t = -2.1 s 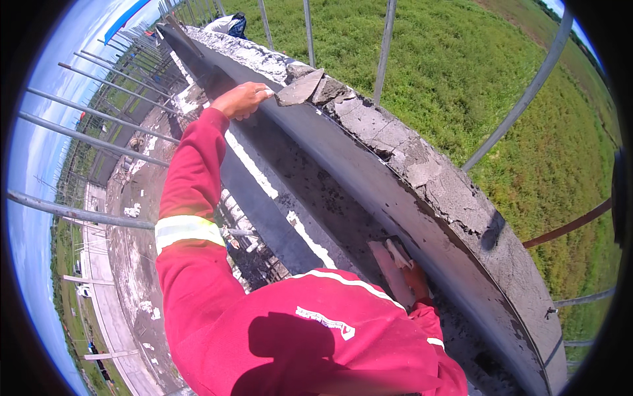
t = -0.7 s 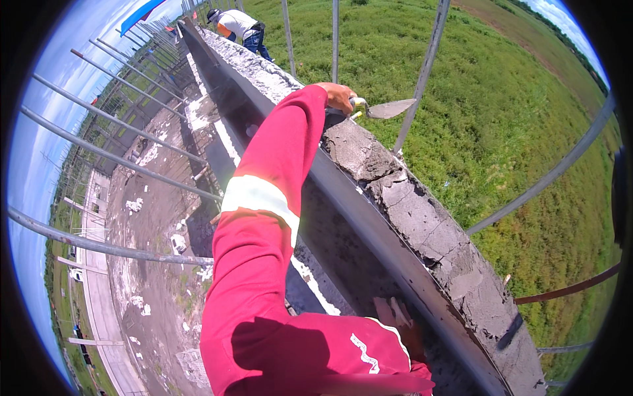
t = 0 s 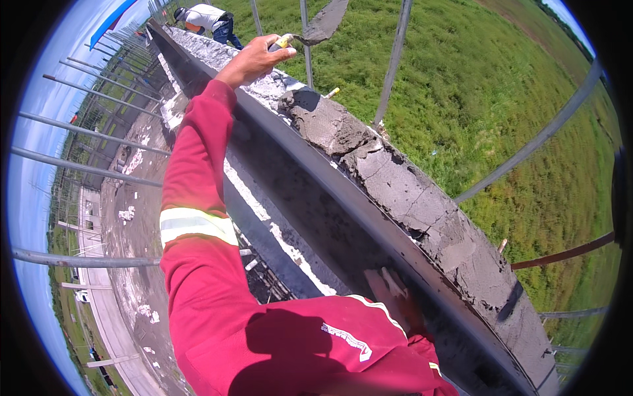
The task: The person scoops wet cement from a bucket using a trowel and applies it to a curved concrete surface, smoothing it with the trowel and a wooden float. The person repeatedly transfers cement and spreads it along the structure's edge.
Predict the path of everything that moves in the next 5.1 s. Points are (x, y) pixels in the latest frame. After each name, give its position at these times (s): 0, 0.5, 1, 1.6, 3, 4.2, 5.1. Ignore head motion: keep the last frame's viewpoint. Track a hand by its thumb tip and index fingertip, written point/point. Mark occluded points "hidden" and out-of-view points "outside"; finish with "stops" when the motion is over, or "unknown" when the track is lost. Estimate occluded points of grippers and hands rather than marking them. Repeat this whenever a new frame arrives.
pointed metal trowel: (316, 28) (247, 125) hidden hidden (298, 251) (291, 226) (261, 170)
wooden float: (384, 289) (380, 296) (370, 299) hidden hidden (387, 305) (399, 293)
left hand: (295, 52)/(284, 56) (247, 150)/(251, 150) (302, 225)/(294, 226) (279, 253)/(269, 249) (296, 259)/(288, 255) (303, 249)/(292, 247) (257, 210)/(265, 202)
right hand: (399, 295)/(406, 287) (394, 294)/(399, 288) (384, 304)/(384, 303) (530, 290)/(530, 288) (551, 257)/(553, 240) (501, 244)/(505, 231) (396, 293)/(408, 286)

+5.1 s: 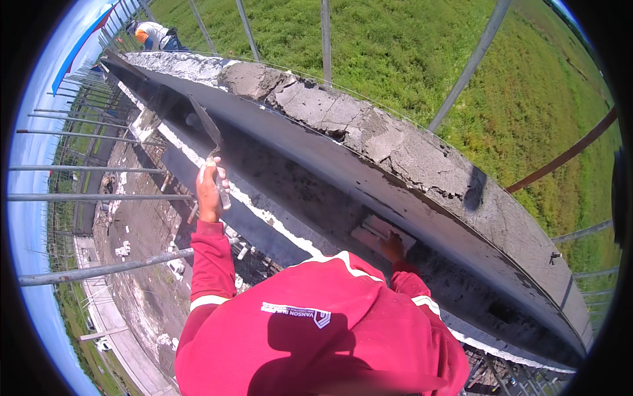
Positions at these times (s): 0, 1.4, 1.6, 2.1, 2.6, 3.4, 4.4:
pointed metal trowel: (210, 132) (260, 205) (227, 142) (248, 102) (260, 116) (281, 120) (371, 175)
wooden float: (381, 238) (394, 250) (401, 256) (396, 258) stops
left hand: (211, 164)/(219, 158) (271, 234)/(271, 231) (224, 186)/(223, 178) (228, 114)/(222, 127) (241, 122)/(233, 130) (265, 130)/(255, 136) (341, 195)/(331, 191)
right hand: (377, 238)/(388, 230) (398, 244)/(404, 243) (409, 248)/(416, 247) (404, 253)/(411, 253) (402, 251)/(406, 252) stops

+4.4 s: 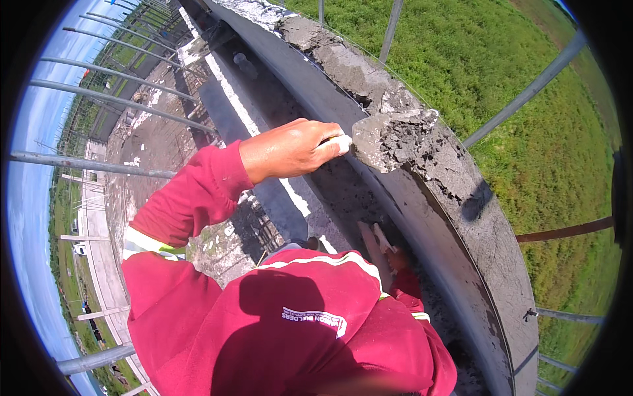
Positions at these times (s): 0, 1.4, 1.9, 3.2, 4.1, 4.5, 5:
pointed metal trowel: (381, 142) (306, 47) (348, 94) (346, 91) (442, 87) (436, 162) (282, 50)
left hand: (345, 147)/(339, 144) (288, 51)/(280, 64) (323, 97)/(312, 96) (327, 89)/(312, 93) (412, 82)/(399, 74) (395, 153)/(383, 139) (263, 55)/(253, 61)
right hand: (387, 249)/(392, 249) (394, 264)/(398, 264) (389, 254)/(399, 248) (385, 263)/(395, 260) (388, 264)/(391, 265) (389, 268)/(393, 267) (394, 269)/(400, 269)

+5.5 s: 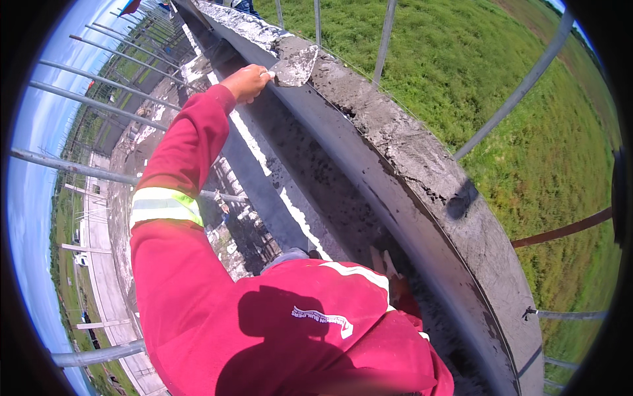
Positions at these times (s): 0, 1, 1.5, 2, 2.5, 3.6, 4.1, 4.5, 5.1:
pointed metal trowel: (293, 69) (298, 66) (338, 98) (369, 124) (376, 108) (431, 199) (334, 98) (267, 60) (270, 56)
wooden float: (383, 264) (382, 269) (381, 271) (380, 274) (380, 273) (380, 264) (390, 270) (390, 273) (369, 260)
left hand: (276, 77)/(270, 86) (290, 76)/(281, 86) (314, 104)/(302, 108) (340, 119)/(329, 117) (342, 118)/(336, 113) (393, 194)/(383, 179) (301, 98)/(288, 103) (254, 64)/(249, 73) (250, 59)/(246, 62)
right hand: (390, 276)/(396, 276) (387, 284)/(389, 279) (390, 277)/(395, 279) (389, 276)/(396, 275) (389, 278)/(393, 279) (390, 275)/(395, 273) (398, 278)/(406, 277) (398, 279)/(404, 281) (379, 259)/(389, 261)

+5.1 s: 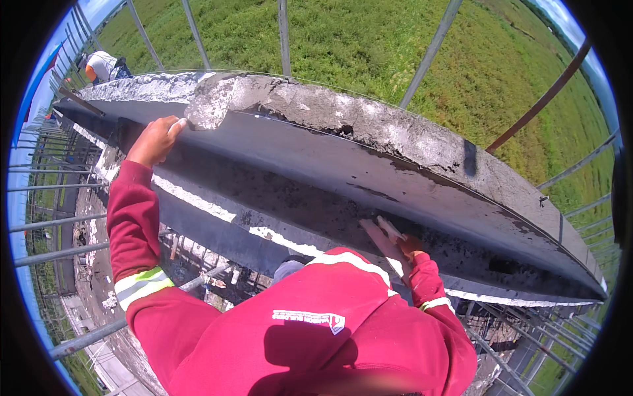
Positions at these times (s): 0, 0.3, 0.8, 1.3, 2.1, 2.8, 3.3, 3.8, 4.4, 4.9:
pointed metal trowel: (207, 107) (253, 113) (276, 199) (197, 190) (115, 172) (110, 147) (114, 150) (110, 135) (117, 136) (118, 140)
wooden float: (387, 245) (364, 241) (347, 236) (261, 198) (160, 152) (139, 142) (130, 141) (133, 143) stops
left hand: (186, 121)/(180, 128) (214, 154)/(219, 158) (261, 220)/(259, 223) (204, 210)/(205, 211) (119, 190)/(116, 191) (108, 160)/(108, 160) (109, 163)/(109, 161) (106, 143)/(105, 141) (112, 144)/(112, 142) (114, 144)/(113, 145)
right hand: (396, 238)/(402, 234) (378, 244)/(383, 244) (355, 232)/(366, 231) (258, 187)/(274, 190) (158, 145)/(164, 155) (140, 137)/(141, 145) (132, 135)/(130, 142) (134, 137)/(134, 145) stops

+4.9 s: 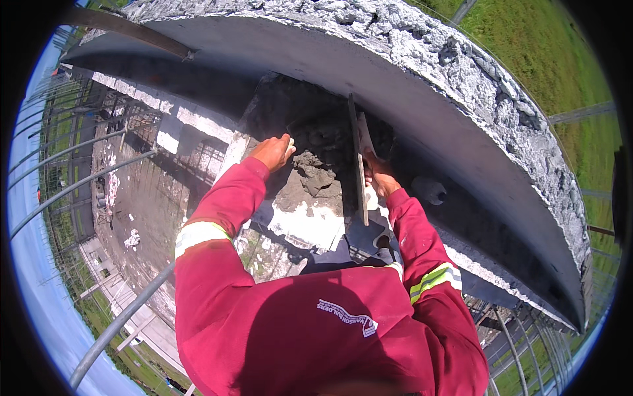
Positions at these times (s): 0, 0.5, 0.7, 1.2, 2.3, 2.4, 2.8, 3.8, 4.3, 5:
pointed metal trowel: (299, 137) (295, 165) (301, 153) (309, 177) (314, 169) (312, 162) (300, 170) (305, 167) (280, 156) outside
wooden float: (359, 160) (343, 157) (352, 171) (360, 177) (354, 177) (361, 182) (364, 184) (332, 175) (394, 194) (404, 210)
left hand: (287, 146)/(276, 143) (276, 169)/(277, 182) (293, 177)/(294, 184) (296, 192)/(294, 195) (310, 188)/(311, 192) (305, 188)/(304, 186) (299, 175)/(297, 179) (301, 183)/(305, 188) (240, 188)/(253, 196) (283, 29)/(278, 8)
right hand: (367, 150)/(365, 165) (354, 150)/(353, 168) (359, 165)/(349, 172) (369, 172)/(365, 184) (362, 170)/(352, 176) (370, 173)/(356, 177) (375, 175)/(368, 186) (343, 165)/(339, 174) (406, 189)/(393, 188) (417, 205)/(405, 203)

